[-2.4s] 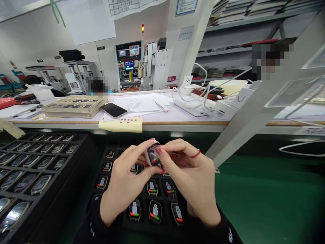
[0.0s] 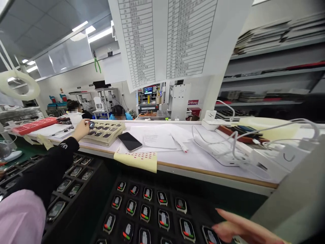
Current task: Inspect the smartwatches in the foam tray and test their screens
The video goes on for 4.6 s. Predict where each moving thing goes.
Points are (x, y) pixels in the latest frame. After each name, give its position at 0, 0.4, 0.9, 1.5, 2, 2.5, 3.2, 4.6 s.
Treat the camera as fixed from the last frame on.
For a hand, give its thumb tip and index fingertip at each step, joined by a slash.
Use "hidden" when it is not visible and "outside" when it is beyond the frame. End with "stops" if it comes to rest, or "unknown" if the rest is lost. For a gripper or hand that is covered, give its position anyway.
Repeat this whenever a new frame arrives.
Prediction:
black foam tray of lit smartwatches: (153, 213) (153, 213) (153, 213) (153, 213) (157, 227) (157, 225) (155, 217) (157, 216)

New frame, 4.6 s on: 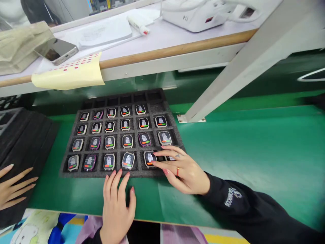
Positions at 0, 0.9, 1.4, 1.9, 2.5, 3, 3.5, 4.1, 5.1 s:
black foam tray of lit smartwatches: (119, 132) (119, 132) (119, 132) (119, 132) (119, 132) (119, 132) (119, 132) (119, 132) (124, 147)
left hand: (128, 188)/(128, 174) (108, 188)/(108, 178) (113, 182)/(110, 168) (113, 182)/(105, 167) (84, 185)/(79, 175) (77, 181)/(67, 170) (75, 181)/(65, 172) (72, 182)/(72, 176) (74, 164)/(71, 150)
right hand: (166, 167)/(151, 164) (137, 178)/(121, 166) (160, 168)/(144, 160) (167, 173)/(149, 164) (145, 176)/(129, 168) (87, 181)/(70, 169) (89, 176)/(72, 164) (112, 156)/(115, 154) (130, 176)/(128, 175)

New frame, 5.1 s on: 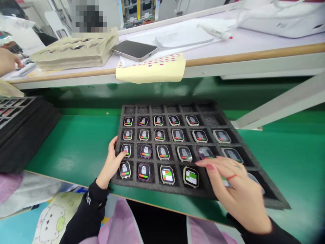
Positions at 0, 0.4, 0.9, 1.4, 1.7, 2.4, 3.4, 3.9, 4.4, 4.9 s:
left hand: (124, 149)/(117, 137) (126, 149)/(117, 136) (121, 129)/(121, 124) (121, 124)/(121, 120) stops
right hand: (210, 165)/(198, 165) (233, 169)/(218, 171) (224, 162)/(209, 146) (205, 167)/(187, 154) (218, 169)/(199, 155) (179, 165)/(165, 154) (133, 187)/(125, 173) (167, 189)/(151, 173) (175, 178)/(160, 162) (244, 169)/(226, 152)

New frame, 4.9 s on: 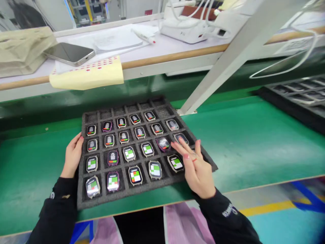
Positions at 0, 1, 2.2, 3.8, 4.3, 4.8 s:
right hand: (185, 155)/(172, 143) (205, 141)/(188, 134) (189, 131)/(174, 122) (157, 141)/(147, 138) (141, 145)/(136, 146) (143, 141)/(138, 141)

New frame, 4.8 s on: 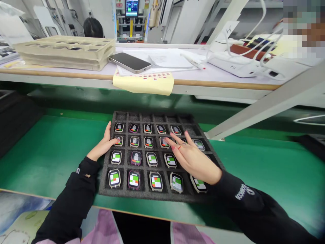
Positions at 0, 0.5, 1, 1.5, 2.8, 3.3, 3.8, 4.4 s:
left hand: (119, 139)/(109, 122) (117, 132)/(109, 121) (113, 125)/(110, 118) (113, 126)/(112, 118) unknown
right hand: (172, 148)/(163, 148) (181, 146)/(170, 140) (182, 135)/(173, 130) (171, 134)/(162, 128) (140, 135)/(133, 130) (150, 131)/(144, 127) (157, 137)/(148, 131) (159, 148)/(148, 139)

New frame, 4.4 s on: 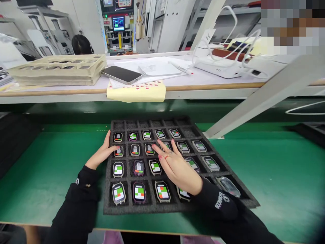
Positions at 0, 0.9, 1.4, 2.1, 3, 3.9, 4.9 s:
left hand: (118, 145)/(109, 129) (119, 149)/(111, 130) (120, 147)/(110, 131) (121, 145)/(110, 130) (117, 138)/(106, 130) (118, 136)/(107, 130) (115, 137)/(106, 130)
right hand: (160, 156)/(148, 148) (144, 159)/(137, 154) (151, 168)/(139, 160) (160, 166)/(148, 157) (233, 179)/(234, 161) (247, 184)/(255, 167) (248, 181)/(243, 168)

